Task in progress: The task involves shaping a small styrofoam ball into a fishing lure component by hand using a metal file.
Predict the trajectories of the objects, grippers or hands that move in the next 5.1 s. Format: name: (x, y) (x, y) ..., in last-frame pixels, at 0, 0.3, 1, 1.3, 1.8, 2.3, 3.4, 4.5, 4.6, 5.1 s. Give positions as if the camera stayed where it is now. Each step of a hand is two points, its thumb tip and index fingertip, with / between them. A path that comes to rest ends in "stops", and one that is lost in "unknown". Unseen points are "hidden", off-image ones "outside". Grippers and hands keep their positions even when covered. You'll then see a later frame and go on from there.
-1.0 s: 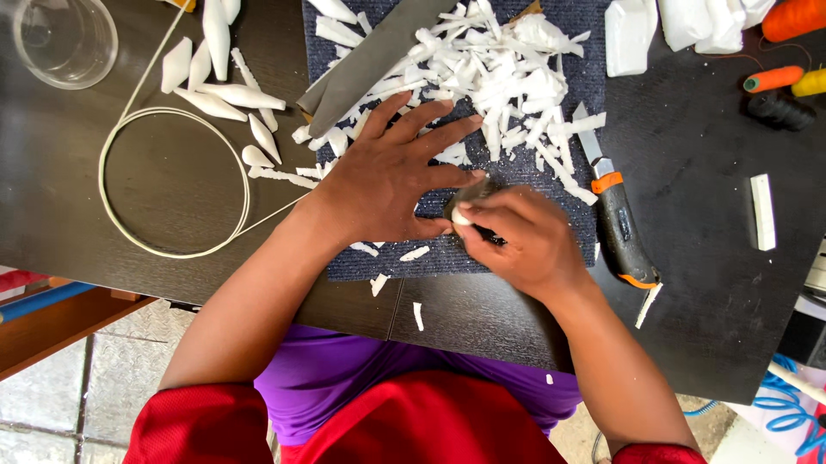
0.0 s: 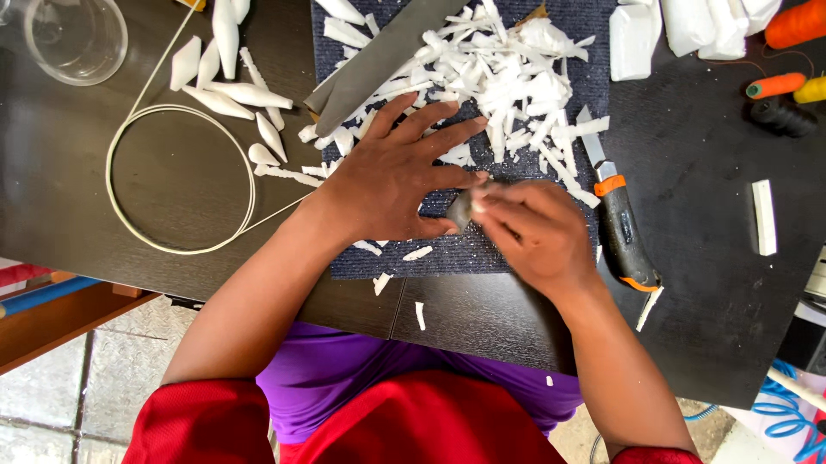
small white styrofoam ball: (479, 202) (481, 200) (471, 207) (490, 197) (498, 199) (487, 203) (475, 204) (470, 203) (466, 218) (469, 208)
right hand: (472, 217)/(474, 204) (474, 211)/(476, 197) (470, 216)/(474, 210) (488, 206)/(499, 183) (492, 209)/(496, 188) (484, 209)/(490, 192) (474, 212)/(473, 199) (470, 214)/(470, 208) (467, 222)/(470, 215) (472, 213)/(472, 204)

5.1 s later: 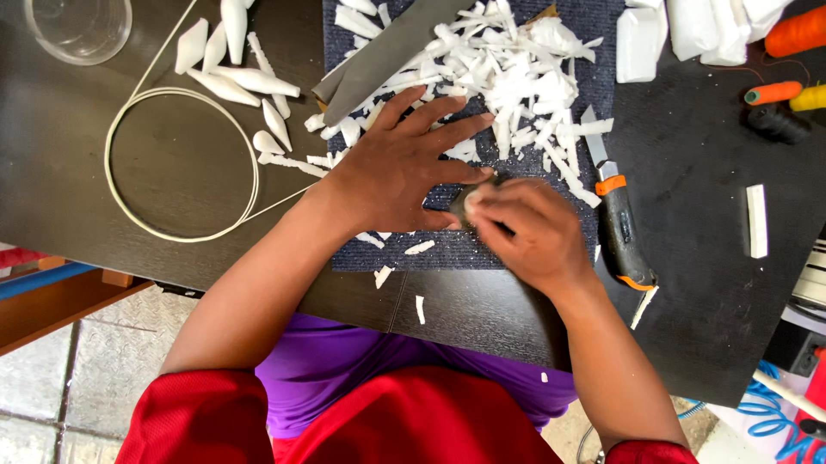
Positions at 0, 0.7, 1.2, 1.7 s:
small white styrofoam ball: (474, 201) (527, 185) (522, 187) (512, 183)
left hand: (452, 226)/(486, 178) (466, 223)/(495, 173) (519, 212)/(536, 175) (501, 183)/(515, 167)
right hand: (476, 207)/(476, 197) (530, 206)/(527, 167) (522, 199)/(510, 176) (517, 203)/(535, 166)

